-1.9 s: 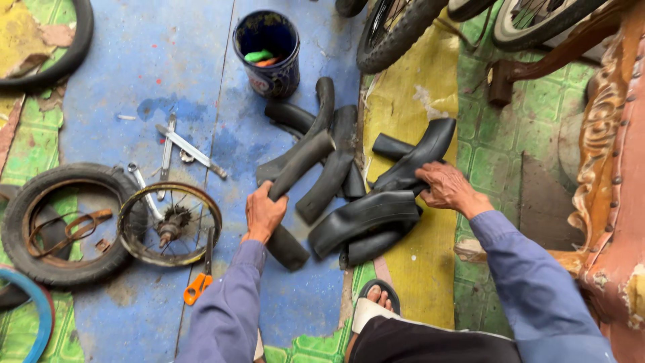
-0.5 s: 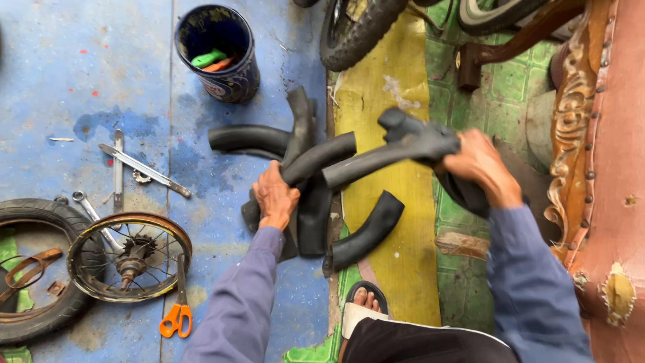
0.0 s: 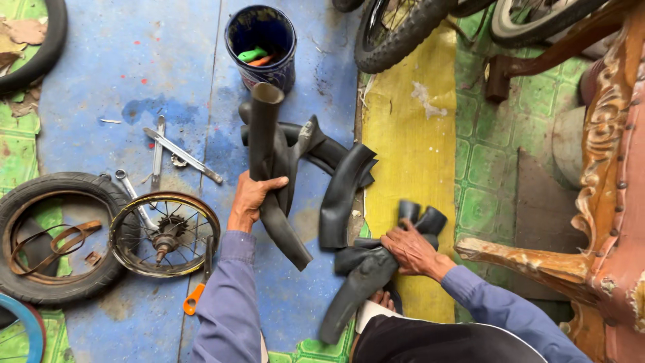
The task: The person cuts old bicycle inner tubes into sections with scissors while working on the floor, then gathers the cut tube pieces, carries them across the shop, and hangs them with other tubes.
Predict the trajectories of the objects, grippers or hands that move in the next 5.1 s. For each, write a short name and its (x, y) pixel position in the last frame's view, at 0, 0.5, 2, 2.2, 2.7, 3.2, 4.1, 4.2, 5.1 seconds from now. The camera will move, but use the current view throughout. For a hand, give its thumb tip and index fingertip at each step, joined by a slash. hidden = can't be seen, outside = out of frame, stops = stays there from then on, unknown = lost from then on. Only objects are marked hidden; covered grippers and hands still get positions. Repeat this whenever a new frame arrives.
bundle of cut black inner tube pieces: (307, 197) (281, 176) (289, 166) (305, 160) (326, 154) (405, 196) hidden hidden outside
left hand: (286, 180)/(281, 168) (251, 178)/(241, 161) (302, 185)/(284, 158) (313, 177)/(285, 153) (338, 190)/(305, 148) (439, 198)/(352, 167) unknown
right hand: (403, 268)/(386, 242) (359, 190)/(344, 182) (303, 167)/(300, 157) (316, 169)/(307, 164) (318, 148)/(312, 151) (428, 204)/(409, 198) unknown

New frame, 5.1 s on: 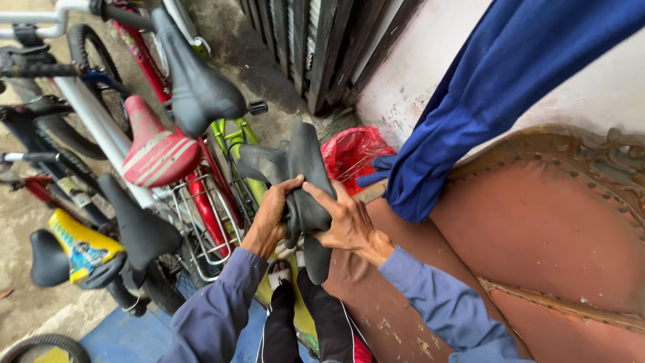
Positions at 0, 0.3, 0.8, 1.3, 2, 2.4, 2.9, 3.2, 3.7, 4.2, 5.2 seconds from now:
bundle of cut black inner tube pieces: (299, 187) (322, 170) (366, 138) (380, 154) (351, 170) (349, 167) (347, 168) (349, 171) (351, 172) (346, 160) (346, 160)
left hand: (299, 175)/(308, 182) (306, 143)/(282, 140) (333, 202)/(331, 194) (338, 190)/(342, 176) (327, 189)/(326, 178) (326, 194)/(328, 184) (325, 180)/(318, 170) (327, 185)/(320, 176) (329, 184)/(321, 176) (326, 182)/(320, 174) (335, 189)/(331, 182)
right hand: (311, 231)/(304, 182) (322, 181)/(331, 148) (378, 118)/(378, 123) (384, 141)/(391, 141) (363, 149)/(374, 144) (368, 157)/(373, 151) (349, 184)/(338, 160) (343, 182)/(339, 166) (344, 183)/(347, 171) (373, 157)/(386, 144) (364, 131)/(371, 130)

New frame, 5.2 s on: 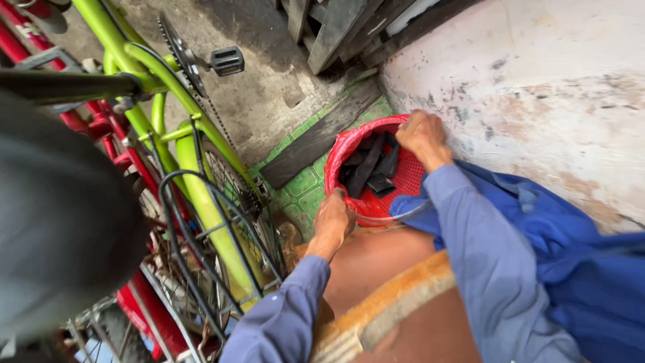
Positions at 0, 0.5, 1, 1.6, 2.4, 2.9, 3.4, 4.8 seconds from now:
left hand: (349, 207)/(342, 190) (322, 329)/(318, 315) outside outside outside outside outside outside
right hand: (399, 119)/(409, 114) (354, 230)/(360, 215) (352, 190)/(358, 179) outside/(265, 350) outside outside outside outside

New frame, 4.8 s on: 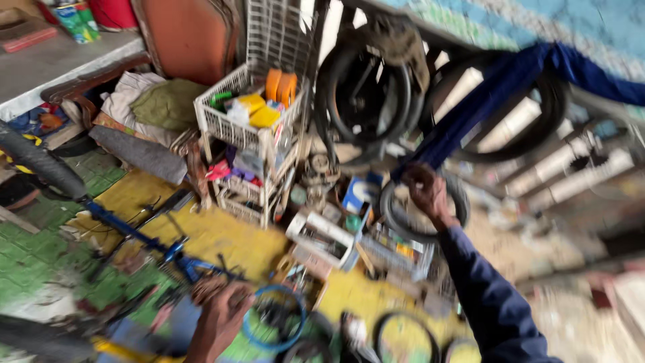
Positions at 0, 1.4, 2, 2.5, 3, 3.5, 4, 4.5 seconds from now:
brown cloth rag: (395, 48) (365, 45) (366, 68) (367, 76) stops
long thin black inner tube: hidden hidden hidden (377, 25) (353, 17) (343, 158) (338, 195) (330, 225)
left hand: (253, 298)/(252, 291) (313, 282)/(309, 280) (316, 279)/(311, 274) (315, 279)/(311, 277) (318, 280)/(313, 278) (335, 260)/(332, 263) (348, 258)/(341, 259) (340, 261)/(337, 266)
right hand: (405, 176)/(408, 169) outside (361, 46)/(362, 45) (381, 28)/(382, 21) (369, 8)/(364, 2) (367, 151)/(357, 154) (351, 233)/(348, 236) (346, 270)/(340, 268)

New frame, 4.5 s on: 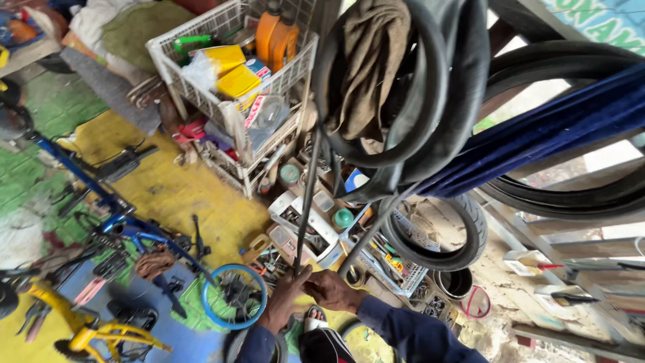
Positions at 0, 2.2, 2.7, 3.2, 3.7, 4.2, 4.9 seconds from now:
long thin black inner tube: (305, 227) (334, 244) (366, 245) (365, 262) (366, 255) (349, 244) (325, 186)
bunch of looped black inner tubes: (438, 91) (412, 117) (409, 115) (406, 113) (396, 112) (351, 85) (343, 66)
left hand: (304, 273)/(304, 273) (329, 284)/(326, 287) (358, 303)/(357, 300) (358, 333)/(357, 325) (355, 336)/(354, 325) (329, 301)/(329, 291) (313, 127)/(302, 131)
right hand: (306, 289)/(301, 283) (420, 20)/(407, 8) unknown

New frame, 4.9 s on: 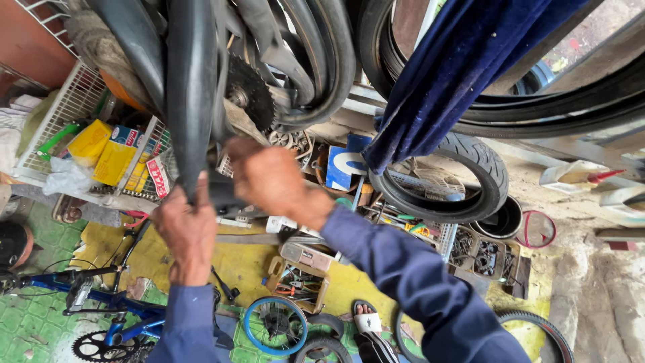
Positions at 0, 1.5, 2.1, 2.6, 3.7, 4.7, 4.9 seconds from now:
long thin black inner tube: (247, 239) (257, 141) (272, 196) (302, 260) (314, 279) (328, 317) outside
bunch of looped black inner tubes: (186, 91) (226, 96) (279, 56) (279, 56) (279, 56) hidden hidden
left hand: (206, 174)/(203, 181) (271, 190)/(249, 181) (304, 234)/(304, 235) (318, 282)/(322, 279) (331, 326)/(328, 334) outside outside

